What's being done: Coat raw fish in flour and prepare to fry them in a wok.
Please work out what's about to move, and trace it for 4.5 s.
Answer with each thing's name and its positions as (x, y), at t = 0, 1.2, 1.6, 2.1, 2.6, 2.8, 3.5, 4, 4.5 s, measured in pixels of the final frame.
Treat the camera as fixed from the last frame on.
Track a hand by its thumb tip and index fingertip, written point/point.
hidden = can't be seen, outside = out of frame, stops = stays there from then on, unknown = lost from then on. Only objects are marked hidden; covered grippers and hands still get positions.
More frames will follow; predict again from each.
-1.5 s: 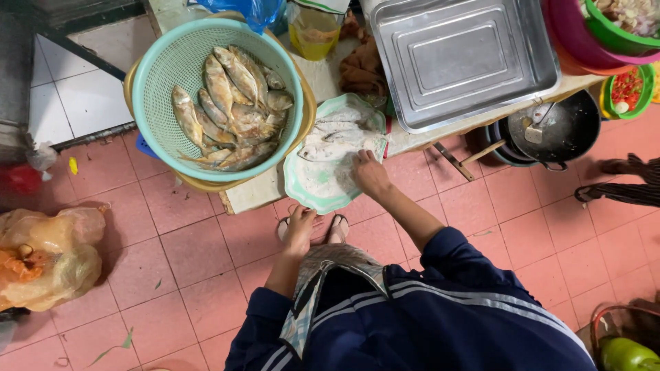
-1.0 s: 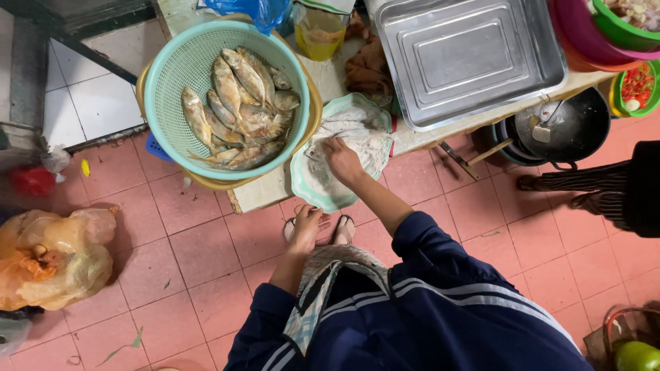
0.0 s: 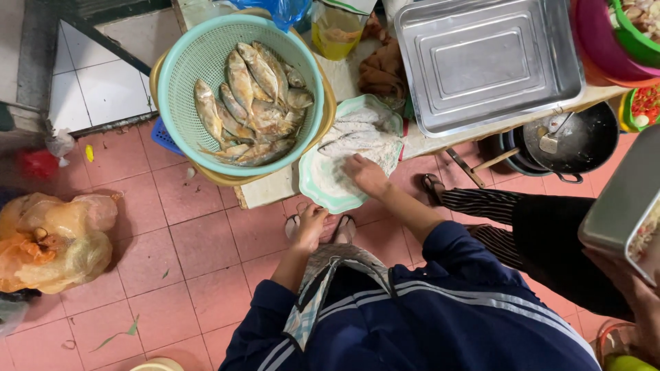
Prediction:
mint green plate of flour: (350, 154) (350, 155) (350, 167) (350, 205) (405, 286) (432, 333) outside outside outside
flour-coated fish: (345, 147) (341, 155) (339, 167) (337, 201) (409, 289) (433, 338) outside outside outside
left hand: (327, 209)/(325, 207) (327, 201)/(320, 197) (330, 212)/(326, 202) (311, 237)/(312, 225) (344, 287)/(351, 271) (370, 320)/(376, 304) (460, 370)/(463, 355) (549, 360)/(546, 347) (643, 353)/(638, 340)
right hand: (344, 171)/(344, 172) (340, 170)/(339, 159) (351, 185)/(343, 163) (353, 217)/(353, 196) (418, 307)/(416, 307) (443, 365)/(444, 366) outside outside outside

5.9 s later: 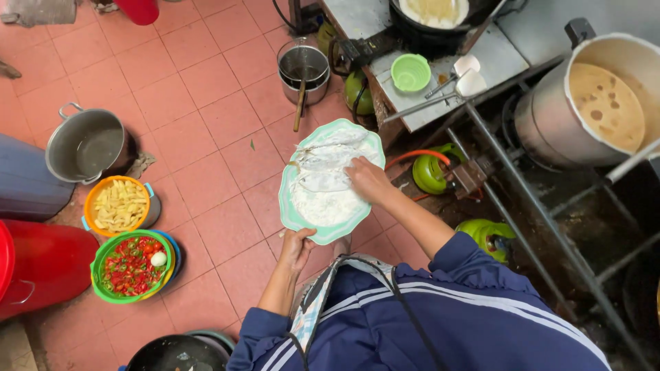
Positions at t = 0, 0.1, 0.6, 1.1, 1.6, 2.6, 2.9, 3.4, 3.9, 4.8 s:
mint green plate of flour: (331, 181) (329, 161) (308, 95) (305, 61) (317, 39) (330, 3) (338, 11) (344, 9) (354, 6) (354, 6)
flour-coated fish: (325, 181) (321, 163) (301, 99) (297, 63) (311, 46) (326, 1) (332, 3) (338, 7) (338, 6) (356, 2)
left hand: (313, 229)/(310, 216) (312, 208)/(308, 198) (290, 138)/(288, 133) (279, 95)/(280, 91) (292, 68)/(293, 65) (314, 22)/(311, 23) (323, 30)/(321, 33) (323, 23)/(316, 40) (284, 87)/(282, 90) (333, 35)/(326, 41)
right hand: (352, 181)/(347, 175) (346, 165)/(343, 159) (327, 84)/(329, 79) (316, 46)/(321, 48) (331, 22)/(335, 29) outside outside outside outside/(348, 5) outside

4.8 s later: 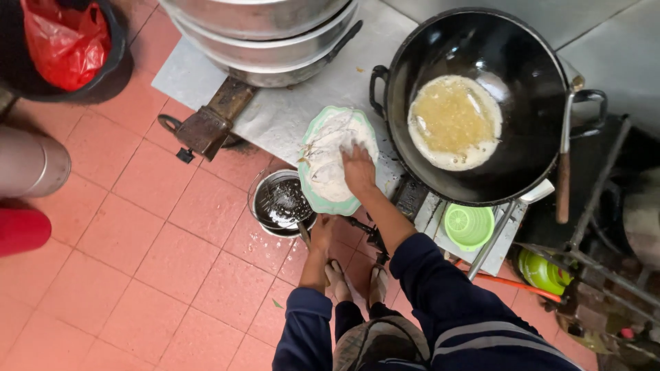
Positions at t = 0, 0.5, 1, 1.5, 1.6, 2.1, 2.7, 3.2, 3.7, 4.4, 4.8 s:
metal spatula with wooden handle: (565, 139) (565, 139) (574, 129) (607, 119) (600, 123) (552, 142) (591, 165) (569, 172) (526, 182) (534, 184) (525, 188)
black burner knob: (382, 259) (382, 259) (382, 259) (388, 246) (390, 245) (382, 249) (367, 245) (372, 243) (378, 238) (402, 248) (399, 250)
left hand: (336, 214)/(321, 210) (324, 241)/(328, 247) (432, 251)/(430, 261) (438, 257)/(438, 262) (437, 256)/(437, 260) (411, 261)/(408, 260) (367, 250)/(364, 250) (369, 248)/(368, 248) (386, 240)/(385, 241) (407, 250)/(398, 244) (404, 252)/(396, 247)
right hand: (349, 162)/(345, 152) (514, 197)/(525, 186) (542, 188)/(564, 175) (609, 184)/(621, 174) (611, 178)/(623, 164) (599, 192)/(597, 173) (637, 213)/(637, 194) (611, 227)/(615, 209) (551, 243)/(566, 226) (552, 244)/(574, 228) (547, 246)/(565, 232)

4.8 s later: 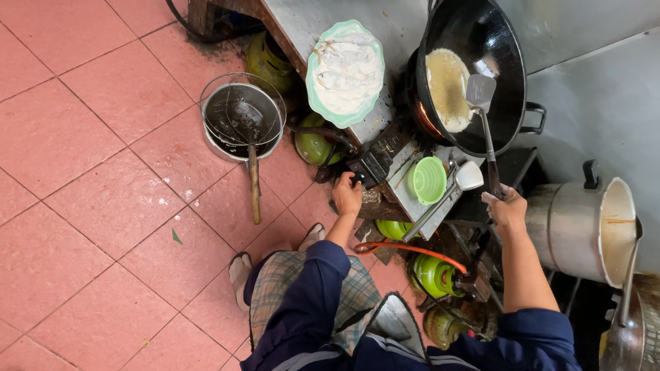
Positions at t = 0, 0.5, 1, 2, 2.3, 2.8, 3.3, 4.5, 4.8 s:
metal spatula with wooden handle: (487, 137) (476, 135) (475, 134) (474, 133) (472, 133) (475, 139) (481, 146) (489, 143) (489, 143)
left hand: (360, 183)/(354, 176) (355, 179)/(349, 177) (355, 180)/(349, 179) (354, 179)/(350, 180) (353, 179)/(349, 180) (353, 179)/(349, 180) (346, 181)/(343, 182) (352, 179)/(349, 182) (353, 180)/(351, 183)

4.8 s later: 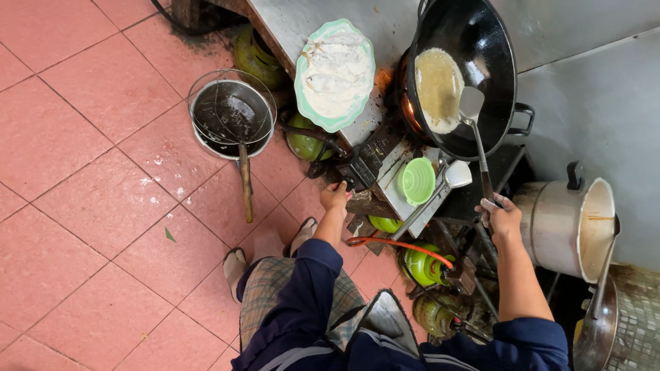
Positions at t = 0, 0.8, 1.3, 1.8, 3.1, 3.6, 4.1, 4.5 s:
metal spatula with wooden handle: (480, 146) (490, 142) (520, 139) (523, 135) (509, 129) (482, 131) (509, 130) (525, 127)
small golden fried fish: hidden hidden hidden hidden (492, 96) (459, 103) (481, 104) (492, 107)
left hand: (343, 180)/(341, 183) (333, 188)/(322, 191) (321, 226)/(316, 220) (363, 202)/(353, 197) (375, 209)/(365, 204) (362, 209)/(354, 202) (359, 205)/(350, 199) (358, 203)/(350, 197)
right hand: (485, 199)/(491, 195) (490, 196)/(498, 193) (537, 171)/(534, 164) (546, 161)/(538, 160) (524, 175)/(523, 162) (505, 175)/(502, 162) (525, 169)/(523, 165) (539, 170)/(535, 167)

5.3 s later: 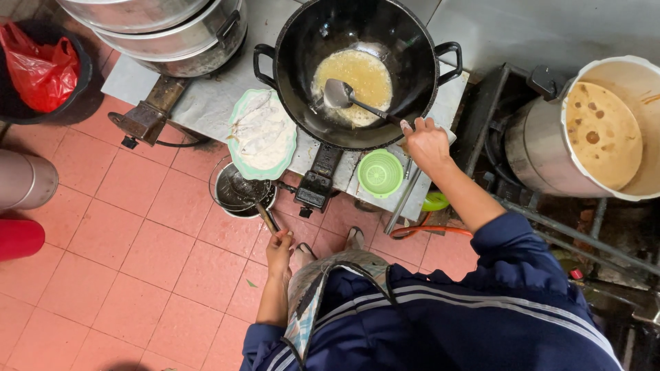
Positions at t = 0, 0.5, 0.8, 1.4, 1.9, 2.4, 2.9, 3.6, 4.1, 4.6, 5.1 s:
metal spatula with wooden handle: (370, 109) (399, 79) (424, 73) (406, 82) (413, 75) (404, 88) (372, 109) (368, 111) (357, 119) (369, 113) (395, 83)
small golden fried fish: hidden hidden hidden (368, 76) (372, 64) (358, 77) (330, 107) (324, 114) (329, 116) (337, 112) hidden
left hand: (291, 233)/(288, 230) (295, 230)/(290, 227) (299, 225)/(294, 223) (310, 220)/(304, 219) (312, 217)/(307, 216) (310, 219)/(305, 217) (294, 229)/(289, 226) (289, 233)/(284, 229) (291, 236)/(286, 232) (295, 234)/(290, 231) (300, 231)/(295, 228)
right hand: (405, 129)/(404, 126) (432, 101)/(430, 98) (456, 88)/(454, 86) (453, 102)/(445, 95) (457, 100)/(452, 90) (455, 115)/(449, 104) (417, 134)/(411, 126) (409, 138)/(404, 134) (399, 144)/(396, 141) (402, 133)/(402, 131) (429, 106)/(427, 102)

